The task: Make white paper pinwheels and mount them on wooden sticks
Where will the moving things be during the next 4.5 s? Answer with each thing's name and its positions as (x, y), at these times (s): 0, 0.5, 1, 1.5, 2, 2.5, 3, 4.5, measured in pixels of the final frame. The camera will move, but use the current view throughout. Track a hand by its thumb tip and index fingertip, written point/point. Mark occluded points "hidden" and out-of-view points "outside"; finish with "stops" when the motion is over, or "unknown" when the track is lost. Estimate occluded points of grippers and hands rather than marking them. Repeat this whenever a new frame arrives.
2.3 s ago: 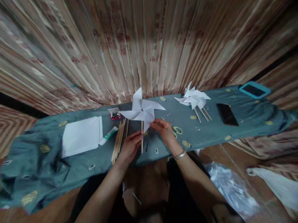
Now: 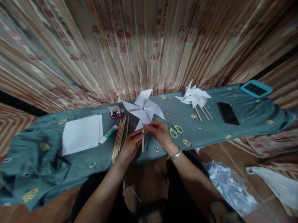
white paper pinwheel on wooden stick: (143, 110) (142, 110) (145, 111) (143, 110) (143, 110) (142, 109) (142, 109) (138, 115)
left hand: (145, 135)/(143, 130) (144, 134)/(141, 130) (145, 135)/(143, 130) (145, 134)/(142, 130) (144, 134)/(142, 130) (144, 134)/(141, 130) (144, 133)/(142, 129) (137, 141)/(136, 137)
right hand: (145, 126)/(146, 127) (163, 116)/(163, 114) (162, 117)/(162, 114) (158, 120)/(157, 118) (157, 120)/(154, 122) (154, 121)/(156, 130) (146, 125)/(149, 133) (161, 117)/(162, 113)

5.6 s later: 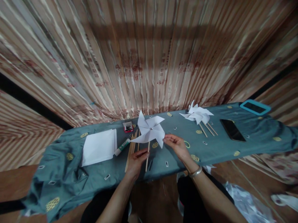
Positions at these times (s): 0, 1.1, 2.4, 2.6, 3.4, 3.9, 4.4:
white paper pinwheel on wooden stick: (151, 130) (152, 129) (157, 131) (157, 130) (154, 129) (152, 128) (152, 128)
right hand: (163, 140)/(163, 138) (155, 145)/(155, 143) (170, 132)/(170, 128) (169, 133)/(169, 131) (168, 134)/(168, 134) (166, 135)/(165, 136) (163, 137)/(163, 140)

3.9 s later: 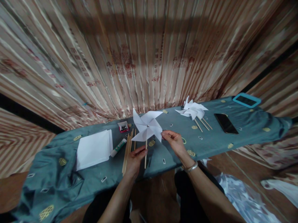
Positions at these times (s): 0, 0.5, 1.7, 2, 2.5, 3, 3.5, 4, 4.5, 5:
white paper pinwheel on wooden stick: (148, 127) (147, 127) (146, 126) (146, 127) (147, 127) (148, 128) (144, 126) (140, 124) (157, 115) (187, 110)
right hand: (161, 134)/(161, 135) (158, 135)/(159, 138) (154, 139)/(154, 142) (154, 140)/(154, 143) (152, 141)/(152, 145) (148, 143)/(150, 148) (144, 151)/(146, 153) (144, 155)/(144, 156) (158, 144)/(159, 147) (190, 131)/(194, 135)

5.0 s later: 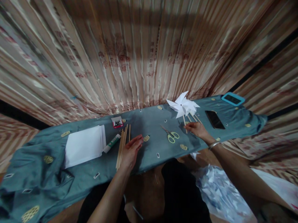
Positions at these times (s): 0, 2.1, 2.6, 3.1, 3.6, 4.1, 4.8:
square sheet of white paper: (84, 146) (81, 150) (81, 146) (83, 129) (146, 127) (149, 144) (148, 147)
right hand: (183, 126)/(187, 131) (89, 162)/(89, 150) (90, 155)/(94, 154) (98, 131)/(103, 135) (153, 141)/(149, 138) (162, 152)/(157, 149) (151, 140)/(149, 141)

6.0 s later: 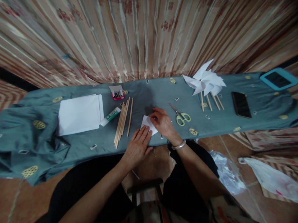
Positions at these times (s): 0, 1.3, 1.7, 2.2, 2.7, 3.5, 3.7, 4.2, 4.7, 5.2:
square sheet of white paper: (149, 126) (148, 128) (151, 127) (149, 129) (155, 133) (153, 132) (157, 131) (162, 126) (161, 124) (160, 122)
left hand: (151, 147)/(152, 132) (135, 155)/(140, 141) (133, 157)/(139, 143) (139, 147)/(138, 133) (141, 144)/(145, 132) (142, 138)/(144, 140) (149, 142)/(153, 141) (152, 132)/(153, 132) (150, 130)/(153, 119) (164, 142)/(168, 128)
right hand: (152, 117)/(150, 119) (154, 131)/(156, 118) (174, 117)/(174, 107) (157, 129)/(156, 121) (163, 125)/(159, 122) (165, 140)/(156, 132) (168, 138)/(161, 139) (170, 133)/(167, 131) (170, 125)/(169, 120) (170, 124)/(169, 119)

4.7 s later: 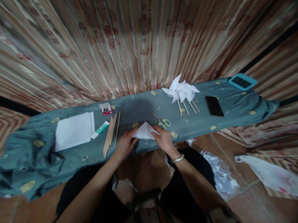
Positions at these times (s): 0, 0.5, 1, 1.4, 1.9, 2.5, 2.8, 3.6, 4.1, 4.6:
square sheet of white paper: (145, 131) (144, 130) (145, 131) (145, 131) (145, 131) (146, 131) (146, 132) (145, 132) (141, 130) (137, 125)
left hand: (136, 138)/(138, 128) (148, 147)/(150, 135) unknown
right hand: (153, 132)/(152, 128) (153, 131)/(153, 127) (153, 130)/(153, 127) (153, 130)/(153, 127) (153, 130)/(153, 127) (154, 136)/(153, 127) (164, 135)/(164, 126) (153, 133)/(155, 123) (154, 132)/(152, 126) (164, 122)/(163, 118)

